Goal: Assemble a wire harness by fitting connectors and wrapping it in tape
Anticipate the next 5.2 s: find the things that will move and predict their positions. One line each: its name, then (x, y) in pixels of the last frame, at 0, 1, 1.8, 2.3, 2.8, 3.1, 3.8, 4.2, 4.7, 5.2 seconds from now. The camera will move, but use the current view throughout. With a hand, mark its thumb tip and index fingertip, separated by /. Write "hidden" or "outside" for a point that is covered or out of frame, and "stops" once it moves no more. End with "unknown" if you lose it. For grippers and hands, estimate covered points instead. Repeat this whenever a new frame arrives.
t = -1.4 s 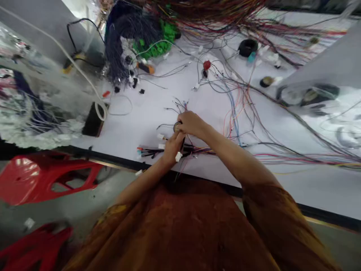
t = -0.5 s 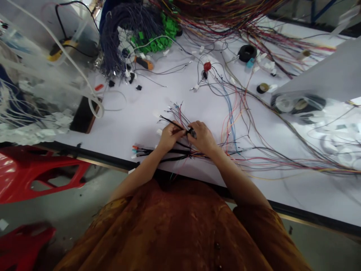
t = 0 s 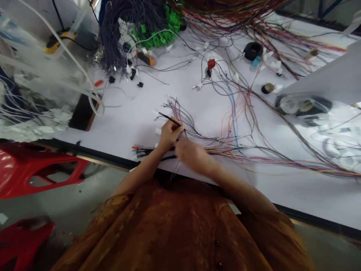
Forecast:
black tape roll: (204, 128) (222, 119) stops
multicolored wire harness: (176, 151) (192, 149) (192, 150) (190, 153) (191, 155) (192, 150) (191, 153) stops
white plastic connector: hidden hidden hidden hidden (144, 138) (161, 119) (155, 121) (158, 121) (160, 121) (161, 120)
left hand: (185, 127)/(181, 127) (177, 120)/(180, 125) (158, 188)/(159, 189) unknown

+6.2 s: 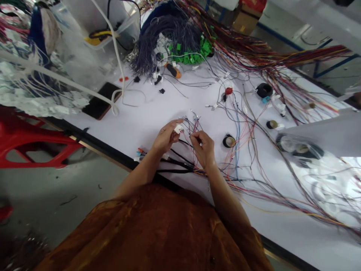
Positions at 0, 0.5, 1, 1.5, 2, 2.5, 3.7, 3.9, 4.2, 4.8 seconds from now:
white plastic connector: (178, 129) (179, 128) (181, 130) (184, 133) (186, 136) (177, 135) (185, 137) (188, 137) (190, 138) (180, 135)
left hand: (177, 120)/(182, 122) (177, 121)/(179, 122) (181, 126)/(183, 125) (183, 130)/(186, 130) (187, 133)/(188, 134) (179, 125)/(179, 130) (189, 136)/(190, 138) (190, 136)/(192, 141) (192, 136)/(193, 141) (180, 123)/(184, 131)
right hand: (192, 137)/(192, 142) (189, 140)/(189, 144) (189, 140)/(190, 143) (189, 137)/(188, 143) (190, 139)/(190, 145) (201, 139)/(198, 141) (195, 145)/(193, 140) (197, 143)/(195, 140) (204, 137)/(207, 136) (199, 125)/(195, 126)

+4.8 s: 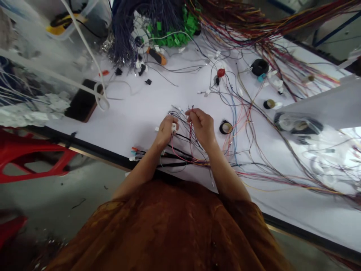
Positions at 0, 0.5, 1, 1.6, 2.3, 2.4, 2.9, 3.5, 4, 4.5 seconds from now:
white plastic connector: (174, 127) (172, 120) (173, 120) (176, 122) (179, 124) (180, 124) stops
left hand: (172, 115)/(177, 123) (170, 113)/(173, 114) (171, 114)/(174, 114) (175, 117)/(178, 116) (179, 121)/(182, 119) (181, 122)/(183, 120) (183, 124)/(184, 122) (184, 126)/(185, 124) stops
right hand: (191, 114)/(187, 116) (186, 122)/(188, 126) (186, 126)/(186, 131) (185, 127)/(185, 132) (187, 128)/(187, 134) (186, 127)/(186, 134) (186, 128)/(186, 134) (187, 130)/(187, 137) stops

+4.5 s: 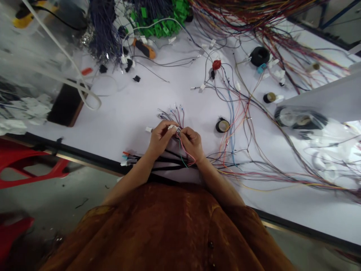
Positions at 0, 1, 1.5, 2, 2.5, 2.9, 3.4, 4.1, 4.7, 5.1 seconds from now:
white plastic connector: (172, 128) (162, 126) (159, 127) (155, 127) (157, 127) (157, 126) (159, 126) (164, 125) (166, 126) (167, 126)
left hand: (177, 129)/(178, 127) (171, 125)/(166, 124) (166, 122)/(161, 125) (167, 122)/(161, 125) (167, 122)/(161, 124) (167, 122)/(162, 124) (166, 120)/(163, 124) (159, 117)/(165, 120) (161, 118)/(168, 121) (163, 119)/(168, 121)
right hand: (180, 133)/(181, 139) (235, 102)/(228, 105) (209, 158)/(205, 156) (204, 159)/(203, 158) (218, 139)/(219, 136) (207, 153)/(212, 136) (205, 143)/(208, 130) (209, 134)/(204, 134) (176, 132)/(175, 135) (174, 130)/(173, 134)

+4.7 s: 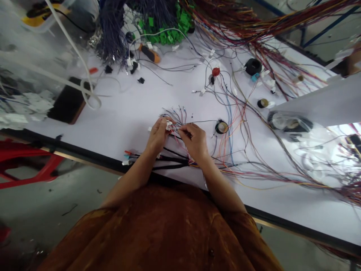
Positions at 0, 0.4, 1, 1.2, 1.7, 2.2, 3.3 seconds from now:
left hand: (166, 117)/(171, 120) (167, 118)/(172, 121) (174, 122)/(177, 124) (175, 121)/(177, 124) (176, 123)/(176, 127) (170, 119)/(175, 125) (171, 119)/(177, 127)
right hand: (180, 131)/(178, 134) (178, 129)/(177, 133) (178, 131)/(178, 135) (179, 131)/(179, 135) (168, 142)/(177, 149) (181, 132)/(182, 136) (182, 132)/(181, 136)

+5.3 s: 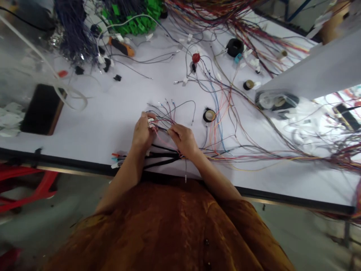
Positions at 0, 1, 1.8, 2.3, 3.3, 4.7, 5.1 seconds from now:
multicolored wire harness: (181, 155) (183, 155) (201, 156) (197, 155) (197, 155) (199, 157) (201, 156)
right hand: (169, 131)/(170, 136) (214, 156)/(217, 152) (216, 157)/(217, 157) (216, 157)/(217, 159) (216, 157)/(214, 148) (226, 152)/(223, 152) (229, 149)/(229, 151)

